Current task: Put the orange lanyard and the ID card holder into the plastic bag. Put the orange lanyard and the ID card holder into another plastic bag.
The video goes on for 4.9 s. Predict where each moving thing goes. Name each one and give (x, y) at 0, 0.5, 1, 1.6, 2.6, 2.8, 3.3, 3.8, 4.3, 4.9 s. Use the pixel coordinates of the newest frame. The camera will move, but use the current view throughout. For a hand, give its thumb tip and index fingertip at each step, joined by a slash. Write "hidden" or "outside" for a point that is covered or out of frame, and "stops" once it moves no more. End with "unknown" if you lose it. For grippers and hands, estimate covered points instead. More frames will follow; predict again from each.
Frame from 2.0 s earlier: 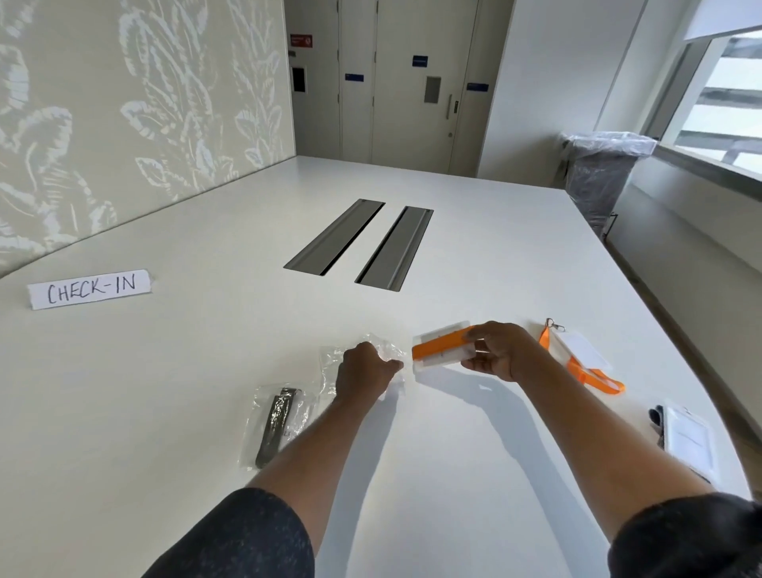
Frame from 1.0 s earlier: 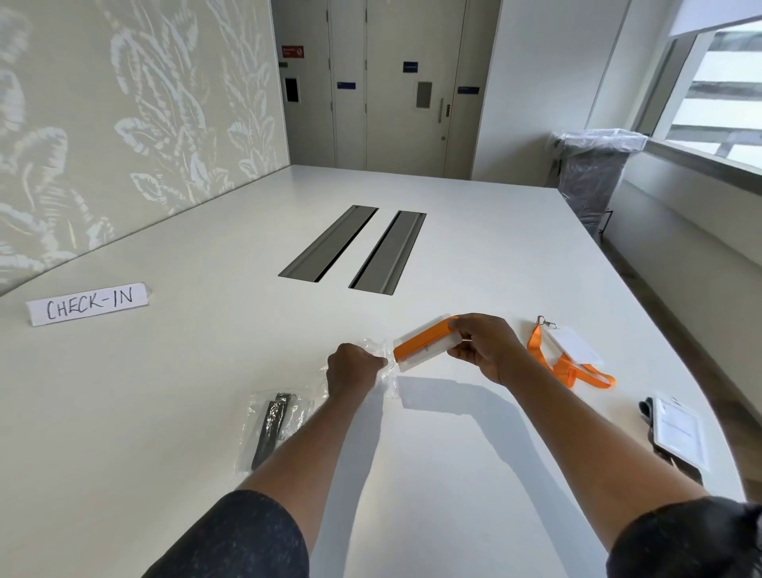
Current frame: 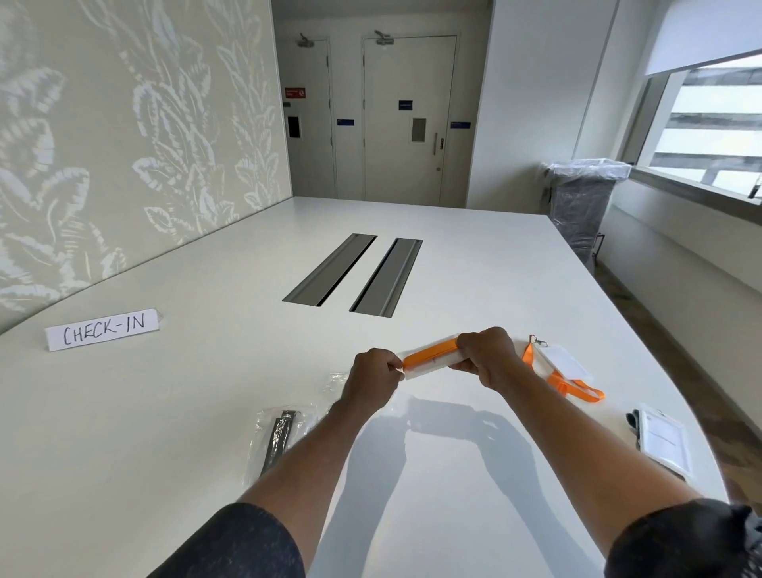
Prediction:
ID card holder with orange lanyard: (430, 355) (413, 361) (384, 365) (369, 409) (320, 454) stops
clear plastic bag: (381, 381) (374, 373) (367, 366) (366, 413) (318, 459) (330, 463) stops
ID card holder with orange lanyard: (563, 371) (563, 371) (563, 371) (563, 371) (563, 371) (563, 371) (563, 371) (563, 371) (546, 373) (520, 356)
left hand: (396, 375)/(402, 372) (384, 363)/(396, 364) (412, 356)/(419, 353) (368, 370)/(363, 364) (303, 398)/(299, 394) (326, 375)/(326, 371) (447, 351)/(440, 344) (516, 354)/(511, 342) (515, 353)/(514, 342) (492, 336)/(474, 345)
right hand: (462, 344)/(462, 346) (435, 361)/(432, 357) (415, 366)/(408, 369) (398, 379)/(385, 377) (327, 421)/(328, 414) (337, 393)/(347, 388) (464, 368)/(478, 365) (550, 359)/(561, 357) (555, 366)/(558, 365) (525, 348)/(512, 343)

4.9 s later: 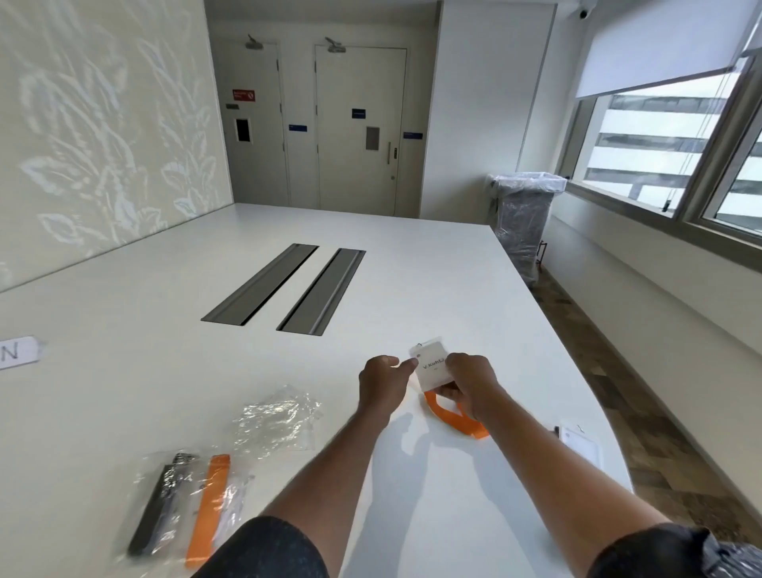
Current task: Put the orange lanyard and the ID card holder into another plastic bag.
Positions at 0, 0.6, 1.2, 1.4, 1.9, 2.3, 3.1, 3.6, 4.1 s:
ID card holder with orange lanyard: (439, 379) (319, 385) (311, 349) (307, 344) (315, 381) (326, 386) (325, 344) (314, 345) (301, 348)
left hand: (414, 357)/(398, 367) (324, 365)/(326, 355) (316, 308)/(314, 298) (310, 306)/(305, 298) (327, 360)/(320, 356) (326, 363)/(335, 359) (315, 333)/(325, 325) (305, 328)/(312, 324) (291, 336)/(295, 329)
right hand: (449, 369)/(436, 363) (366, 354)/(343, 369) (328, 374)/(320, 375) (322, 374)/(315, 381) (334, 332)/(320, 337) (357, 321)/(338, 323) (347, 374)/(330, 363) (305, 389)/(300, 386) (315, 395)/(303, 412)

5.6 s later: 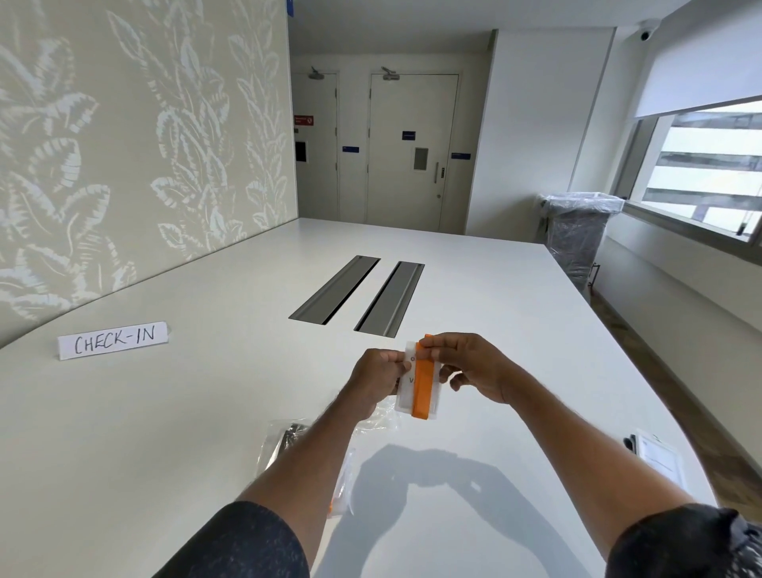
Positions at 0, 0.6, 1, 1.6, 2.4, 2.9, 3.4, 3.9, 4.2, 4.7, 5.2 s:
ID card holder with orange lanyard: (420, 380) (421, 414) (439, 410) (435, 395) (439, 392) (441, 381) (442, 383) (446, 380) (446, 379) (441, 378) (430, 377)
clear plastic bag: (381, 416) (381, 416) (373, 400) (371, 399) (380, 399) (386, 391) (387, 400) (392, 394) (392, 397) (407, 385) (413, 377)
left hand: (404, 365)/(412, 361) (411, 393)/(416, 394) (394, 393)/(380, 395) (386, 397)/(380, 406) (388, 401)/(384, 404) (382, 399)/(386, 396) (398, 393)/(399, 381) (401, 394)/(410, 375) (399, 393)/(416, 378) (417, 408)/(425, 387) (434, 395)/(440, 374)
right hand: (430, 353)/(420, 349) (435, 384)/(428, 377) (458, 394)/(454, 387) (457, 384)/(456, 380) (462, 380)/(460, 376) (463, 370)/(462, 366) (466, 372)/(464, 368) (470, 368)/(467, 364) (468, 367)/(466, 363) (461, 372)/(460, 366) (435, 378)/(438, 373)

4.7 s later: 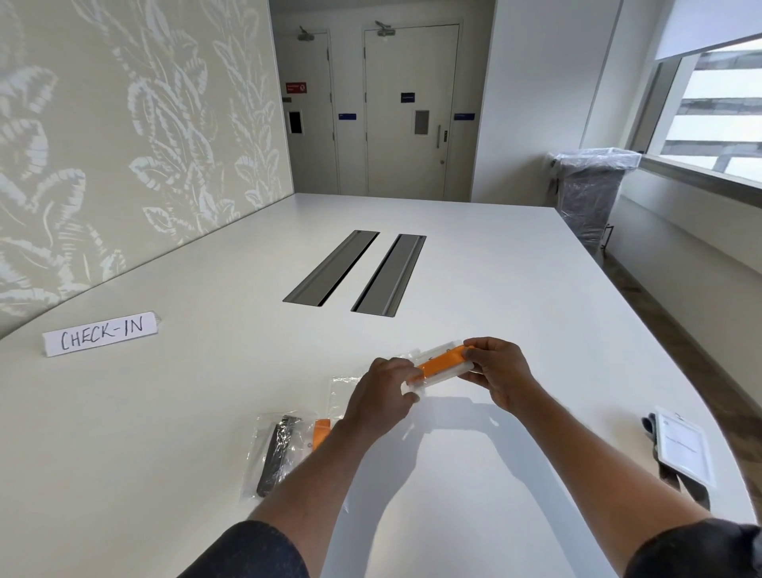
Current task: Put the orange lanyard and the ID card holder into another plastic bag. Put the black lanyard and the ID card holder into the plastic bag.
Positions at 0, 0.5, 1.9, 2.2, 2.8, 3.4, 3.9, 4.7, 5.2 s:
ID card holder with orange lanyard: (441, 364) (428, 363) (317, 461) (309, 462) (317, 437) stops
clear plastic bag: (402, 373) (408, 365) (316, 466) (312, 466) (320, 445) stops
ID card holder with black lanyard: (682, 450) (682, 450) (682, 450) (682, 450) (682, 450) (682, 450) (682, 450) (680, 441) (640, 399)
left hand: (416, 396)/(423, 373) (433, 382)/(439, 359) (307, 413)/(299, 420) (303, 410)/(291, 421) (302, 395)/(297, 404) (419, 372)/(407, 359) (591, 400)/(579, 381) (670, 434)/(661, 421) (623, 382)/(618, 389)
right hand: (463, 355)/(461, 348) (434, 363)/(438, 357) (334, 421)/(330, 413) (327, 419)/(325, 412) (324, 410)/(336, 393) (439, 390)/(453, 369) (638, 419)/(653, 410) (679, 434)/(702, 419) (640, 397)/(639, 388)

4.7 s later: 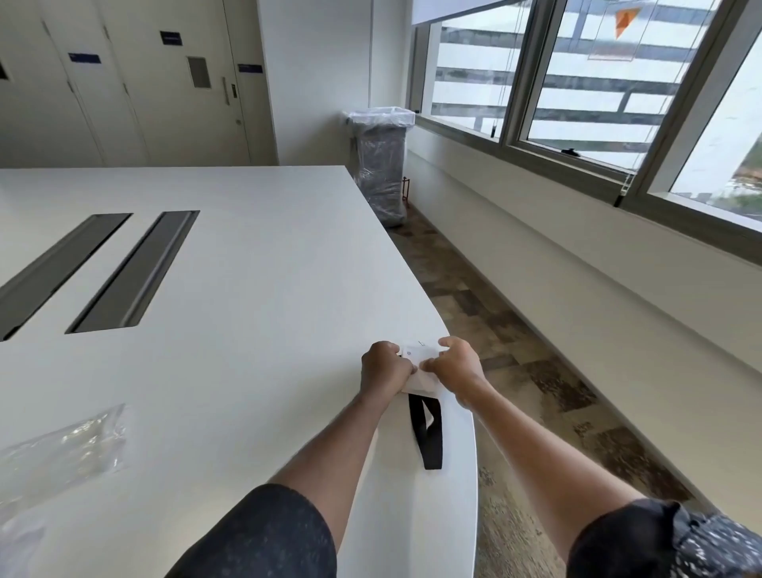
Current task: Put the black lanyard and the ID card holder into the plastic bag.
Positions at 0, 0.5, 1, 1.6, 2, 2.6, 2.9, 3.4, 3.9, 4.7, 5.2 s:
ID card holder with black lanyard: (420, 372) (379, 349) (280, 313) (95, 343) (57, 338) (81, 355) (85, 387) (94, 406) (70, 362) (47, 390) (93, 418)
left hand: (413, 369)/(402, 361) (366, 337)/(361, 345) (253, 306)/(259, 297) (60, 333)/(68, 322) (29, 330)/(28, 323) (61, 339)/(69, 331) (78, 366)/(81, 361) (76, 403)/(92, 381) (39, 362)/(44, 339) (36, 379)/(48, 366) (71, 410)/(80, 399)
right hand: (423, 364)/(440, 343) (384, 345)/(383, 336) (307, 327)/(273, 328) (119, 427)/(114, 420) (109, 375)/(92, 394) (100, 385)/(73, 415) (100, 336)/(80, 358) (100, 317)/(81, 341) (134, 318)/(59, 376) (56, 382)/(47, 409) (88, 395)/(95, 388)

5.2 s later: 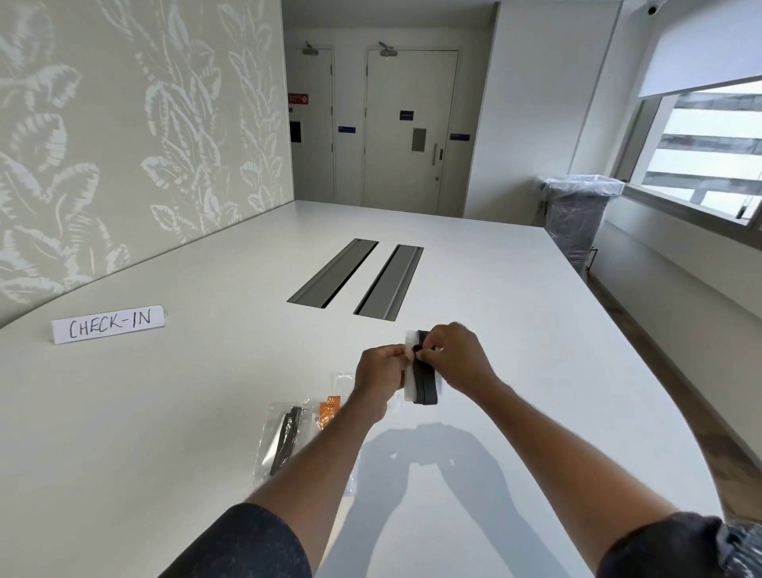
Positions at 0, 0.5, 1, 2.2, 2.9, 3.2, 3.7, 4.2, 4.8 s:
ID card holder with black lanyard: (423, 368) (439, 376) (438, 372) (394, 382) (390, 388) (378, 388) (357, 395) (299, 433) (296, 439)
clear plastic bag: (345, 386) (345, 386) (375, 384) (395, 378) (391, 393) (378, 392) (354, 398) (292, 438) (295, 443)
left hand: (410, 359)/(418, 354) (405, 376)/(394, 381) (392, 384)/(391, 395) (419, 363)/(432, 365) (382, 336)/(382, 343) (367, 352)/(365, 340) (339, 357)/(334, 343) (283, 398)/(281, 382) (292, 401)/(275, 420)
right hand: (421, 353)/(425, 350) (451, 361)/(459, 368) (452, 359)/(462, 370) (424, 376)/(413, 386) (402, 358)/(399, 353) (394, 355)/(393, 343) (378, 358)/(380, 351) (328, 401)/(329, 399) (334, 400)/(360, 385)

